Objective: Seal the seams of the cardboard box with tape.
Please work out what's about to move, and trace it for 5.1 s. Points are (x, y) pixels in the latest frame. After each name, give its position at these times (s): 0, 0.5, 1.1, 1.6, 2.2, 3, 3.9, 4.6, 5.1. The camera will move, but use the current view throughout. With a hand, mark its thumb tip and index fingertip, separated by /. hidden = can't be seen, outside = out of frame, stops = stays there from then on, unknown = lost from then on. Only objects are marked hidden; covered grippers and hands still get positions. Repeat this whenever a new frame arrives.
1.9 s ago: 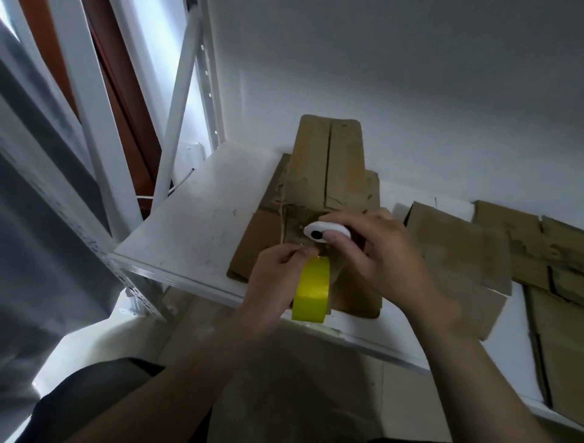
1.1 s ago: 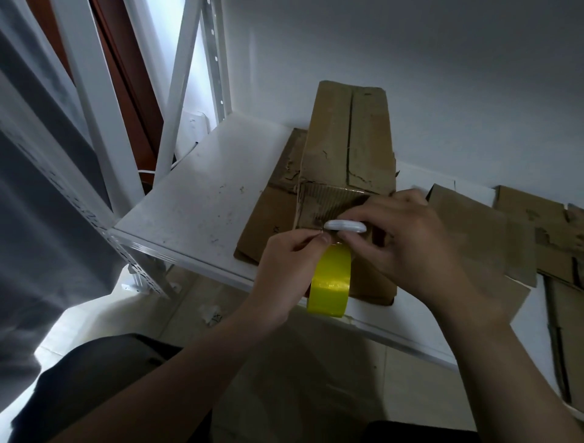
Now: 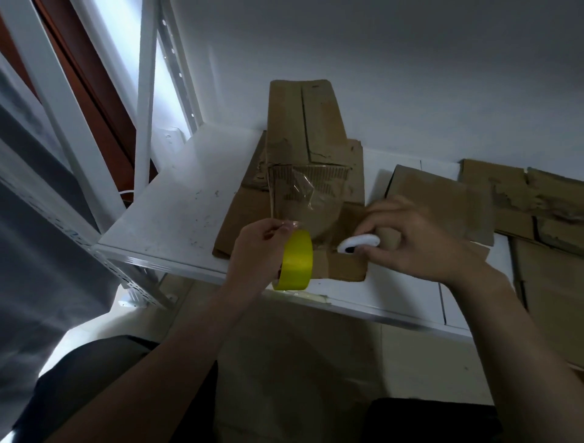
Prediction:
brown cardboard box: (307, 155) (307, 155) (302, 157) (304, 157) (302, 162) (302, 162) (302, 162) (302, 162) (292, 148)
yellow tape roll: (294, 260) (292, 262) (274, 246) (271, 242) (295, 235) (310, 266) (410, 176) (373, 169) (351, 168)
small white oval cutter: (359, 243) (385, 268) (385, 274) stops
left hand: (290, 219)/(295, 230) (293, 221)/(296, 223) (270, 201)/(276, 203) (266, 206)/(273, 205) (276, 204)/(286, 203) (272, 227)/(270, 226) (240, 145)/(237, 145) (250, 151)/(248, 154) (249, 140)/(259, 150)
right hand: (354, 247)/(351, 240) (380, 277)/(380, 265) (301, 161)/(289, 145) (299, 210)/(306, 151) (266, 263)/(292, 199) (299, 302)/(287, 244) (409, 211)/(389, 178) (372, 190)/(358, 167) (345, 177)/(337, 162)

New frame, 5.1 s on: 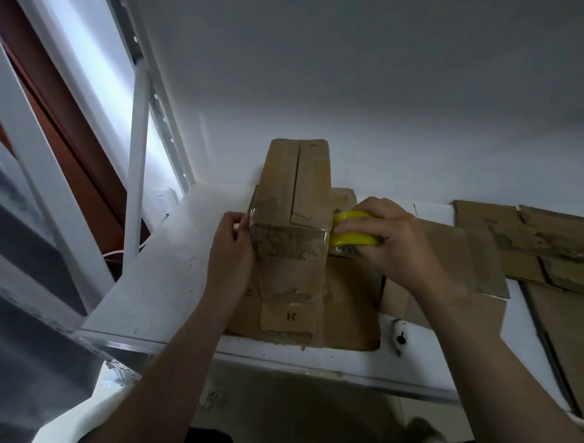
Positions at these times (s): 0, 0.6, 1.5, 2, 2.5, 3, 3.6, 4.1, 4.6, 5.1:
brown cardboard box: (293, 224) (296, 212) (297, 226) (300, 229) (294, 232) (289, 233) (294, 209) (293, 210) (294, 208) (300, 218)
yellow tape roll: (354, 233) (364, 236) (357, 247) (354, 254) (350, 257) (343, 250) (311, 260) (310, 256) (305, 252) (306, 266)
left hand: (245, 213)/(257, 221) (355, 253)/(343, 221) (272, 211)/(253, 186) (308, 239)/(285, 203) (266, 238)/(252, 226) (256, 247)/(248, 242) (275, 223)/(267, 194) (271, 222)/(261, 201) (291, 222)/(265, 206) (283, 225)/(263, 209)
right hand: (348, 242)/(338, 229) (352, 247)/(339, 229) (356, 250)/(338, 235) (322, 241)/(323, 206) (323, 246)/(318, 215) (315, 246)/(312, 217) (301, 275)/(314, 227) (296, 270)/(308, 231) (288, 264)/(296, 232) (295, 281)/(302, 245)

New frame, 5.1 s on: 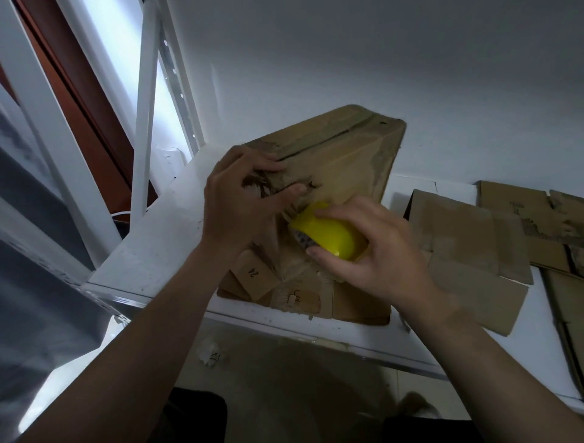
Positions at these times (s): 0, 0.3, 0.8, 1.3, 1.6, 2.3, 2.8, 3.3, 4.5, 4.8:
yellow tape roll: (324, 234) (314, 241) (305, 243) (302, 244) (306, 243) (309, 248) (301, 252) (299, 251) (310, 273) (299, 273)
small white oval cutter: (414, 316) (414, 316) (414, 316) (414, 316) (414, 315) (350, 206) (286, 200) (292, 196) (405, 307) (404, 312)
left hand: (302, 187)/(281, 170) (284, 198)/(278, 163) (278, 231)/(264, 228) (294, 231)/(269, 206) (302, 226)/(274, 203) (300, 224)/(279, 205) (295, 232)/(279, 216) (293, 233)/(279, 217) (314, 250)/(297, 226) (300, 246)/(294, 228)
right hand: (312, 248)/(322, 212) (306, 259)/(313, 221) (301, 266)/(302, 213) (402, 287)/(404, 283) (406, 311)/(407, 303) (343, 208)/(342, 201) (286, 206)/(281, 196) (292, 202)/(284, 195) (398, 306)/(400, 300) (374, 256)/(380, 246)

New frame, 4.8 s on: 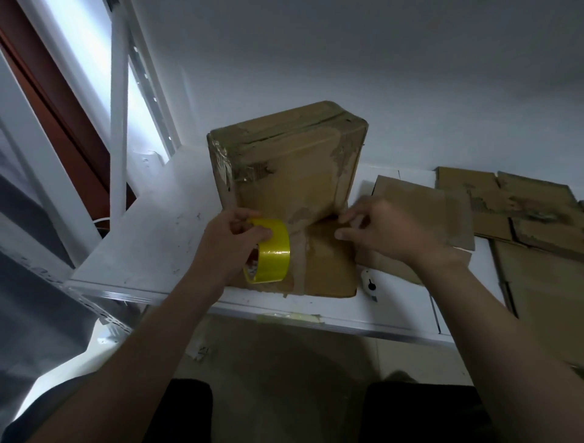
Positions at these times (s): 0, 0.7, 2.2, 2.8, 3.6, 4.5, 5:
brown cardboard box: (287, 171) (276, 169) (279, 171) (208, 157) (203, 155) (228, 212) hidden
yellow tape roll: (267, 250) (216, 225) (255, 228) (215, 223) (195, 175) (168, 232) (211, 250)
left hand: (266, 226)/(261, 211) (200, 197)/(196, 187) (247, 203)/(241, 190) (200, 198)/(194, 185) (180, 158)/(164, 137) (157, 199)/(138, 174) (210, 228)/(185, 182)
right hand: (335, 232)/(340, 224) (224, 172)/(232, 142) (330, 123)/(346, 117) (246, 150)/(254, 129) (250, 99)/(243, 98) (255, 215)/(256, 177) (176, 297)/(236, 158)

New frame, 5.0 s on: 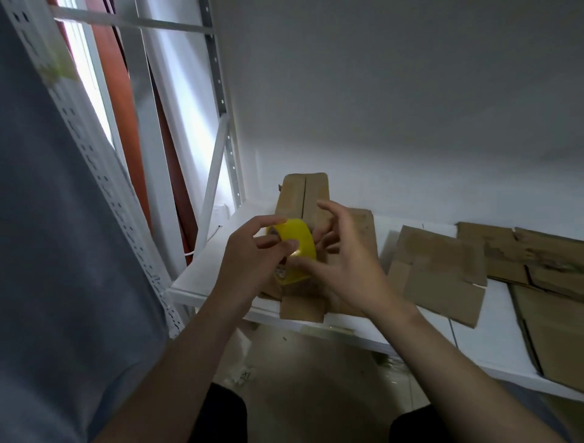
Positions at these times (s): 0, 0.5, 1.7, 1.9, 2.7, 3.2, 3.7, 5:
brown cardboard box: (304, 215) (304, 215) (304, 215) (304, 215) (302, 199) (302, 194) (307, 200) (292, 206)
yellow tape roll: (294, 250) (327, 238) (374, 231) (361, 227) (350, 226) (346, 222) (346, 223) (327, 220)
left hand: (296, 237)/(283, 213) (304, 223)/(304, 217) (258, 217)/(255, 218) (254, 218)/(253, 220) (274, 215)/(280, 216) (341, 231)/(332, 209) (292, 202)/(278, 190) (267, 220)/(265, 217)
right hand: (291, 256)/(317, 200) (308, 259)/(317, 218) (369, 252)/(355, 233) (357, 245)/(344, 229) (346, 241)/(336, 226) (338, 234)/(332, 222) (340, 234)/(332, 223) (312, 223)/(310, 202)

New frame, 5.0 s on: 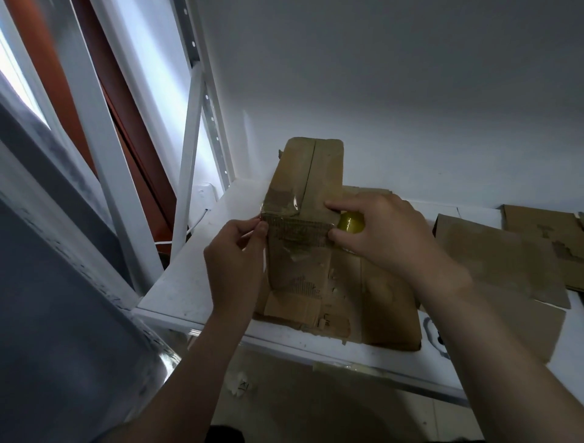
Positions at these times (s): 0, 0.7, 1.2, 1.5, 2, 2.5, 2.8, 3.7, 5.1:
brown cardboard box: (303, 219) (306, 214) (306, 202) (310, 201) (309, 202) (325, 200) (356, 219) (362, 218) (361, 211)
yellow tape roll: (351, 224) (347, 230) (361, 232) (367, 228) (357, 231) (367, 238) (355, 271) (332, 260) (339, 271)
small white oval cutter: (436, 335) (436, 335) (436, 335) (436, 335) (436, 335) (436, 335) (436, 335) (436, 335) (334, 214)
left hand: (260, 224)/(257, 219) (298, 255)/(278, 226) (317, 215)/(296, 206) (332, 214)/(298, 209) (335, 213)/(296, 203) (334, 217)/(303, 202) (328, 233)/(311, 207) (324, 244)/(300, 239) (333, 249)/(317, 237)
right hand: (329, 229)/(325, 196) (327, 231)/(324, 198) (348, 250)/(355, 205) (350, 250)/(355, 209) (338, 248)/(343, 215) (352, 258)/(354, 208) (348, 293)/(336, 251) (421, 297)/(429, 304) (331, 223)/(325, 214)

